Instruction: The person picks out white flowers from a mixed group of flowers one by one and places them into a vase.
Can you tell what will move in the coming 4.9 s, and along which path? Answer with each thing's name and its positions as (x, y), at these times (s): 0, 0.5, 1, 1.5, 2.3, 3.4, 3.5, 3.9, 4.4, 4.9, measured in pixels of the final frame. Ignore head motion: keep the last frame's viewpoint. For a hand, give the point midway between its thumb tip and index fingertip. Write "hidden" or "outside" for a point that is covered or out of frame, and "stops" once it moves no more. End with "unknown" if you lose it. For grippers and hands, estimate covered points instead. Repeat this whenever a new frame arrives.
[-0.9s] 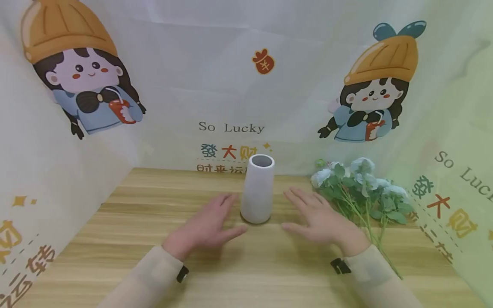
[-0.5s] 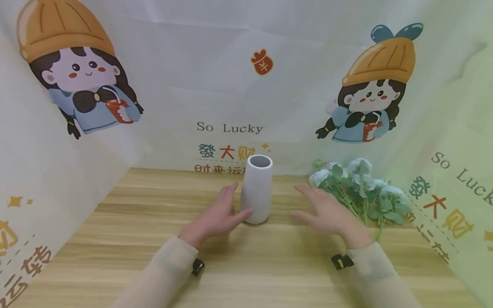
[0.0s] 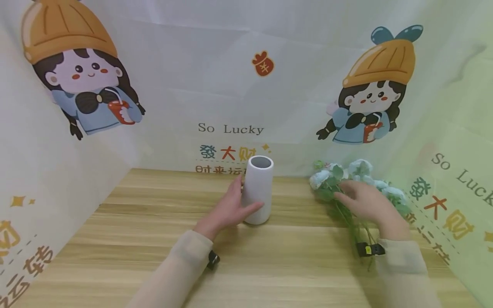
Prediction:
pale blue flower sprig: (328, 187) (328, 187) (328, 186) (319, 173) (294, 193) stops
white rose: hidden hidden hidden hidden (330, 187) (333, 190) (332, 190) (331, 180) (337, 162) (336, 150)
right hand: (323, 187) (342, 212) (343, 215) (327, 200) (303, 211) (333, 214) (333, 213) (333, 205) (328, 186) (323, 175)

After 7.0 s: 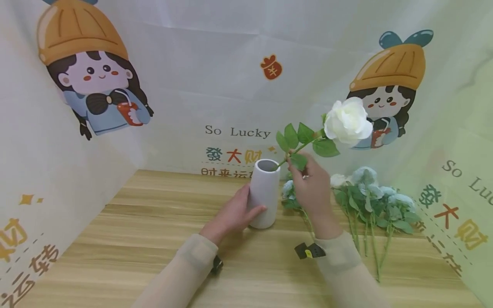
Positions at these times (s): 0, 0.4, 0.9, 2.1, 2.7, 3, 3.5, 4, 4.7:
white rose: (312, 139) (290, 132) (262, 154) stops
pale blue flower sprig: (367, 192) (367, 192) (367, 192) (367, 192) (367, 192) (367, 192) (362, 187) (358, 177) (311, 179)
right hand: (280, 157) (269, 159) (268, 160) (292, 175) (345, 195) unknown

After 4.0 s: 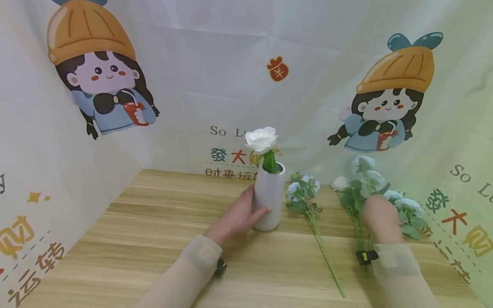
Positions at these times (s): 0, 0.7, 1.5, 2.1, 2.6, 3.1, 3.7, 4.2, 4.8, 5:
pale blue flower sprig: (367, 181) (318, 182) (311, 189) (331, 203) stops
white rose: (347, 198) (347, 198) (347, 198) (347, 198) (347, 198) (353, 199) (355, 184) (345, 163) (341, 143) (336, 131)
right hand: (356, 208) (324, 204) (313, 217) (316, 204) unknown

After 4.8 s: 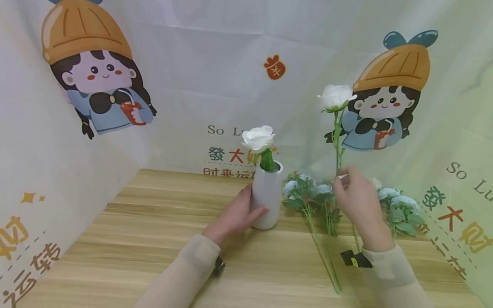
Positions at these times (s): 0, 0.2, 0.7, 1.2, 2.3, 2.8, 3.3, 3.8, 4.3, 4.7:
white rose: (338, 141) (333, 129) (337, 109) (350, 122) (295, 126) (273, 136) stops
right hand: (325, 173) (321, 166) (313, 151) (307, 150) (275, 160) (273, 162) (273, 164) (289, 170) (322, 180) (337, 203)

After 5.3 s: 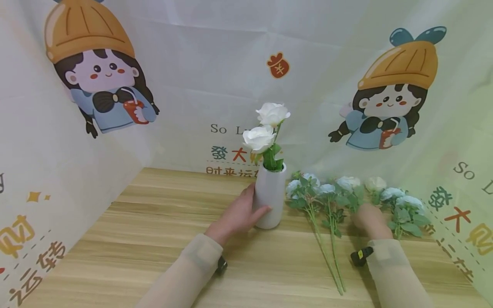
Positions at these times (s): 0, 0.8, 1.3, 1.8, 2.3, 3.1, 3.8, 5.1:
white rose: (354, 200) (344, 173) (339, 158) (340, 148) (340, 138) (355, 137) (388, 145) (402, 155)

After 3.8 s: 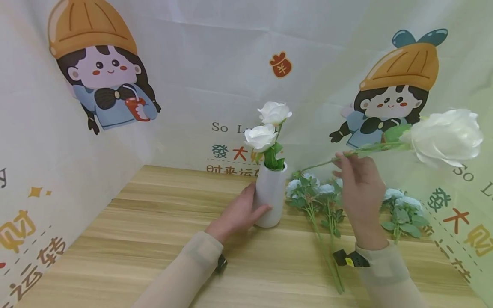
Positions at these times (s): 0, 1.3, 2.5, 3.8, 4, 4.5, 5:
white rose: (389, 145) (402, 156) (320, 118) (288, 137) stops
right hand: (330, 156) (329, 156) (290, 148) (288, 182) (294, 184) (331, 183) (360, 205)

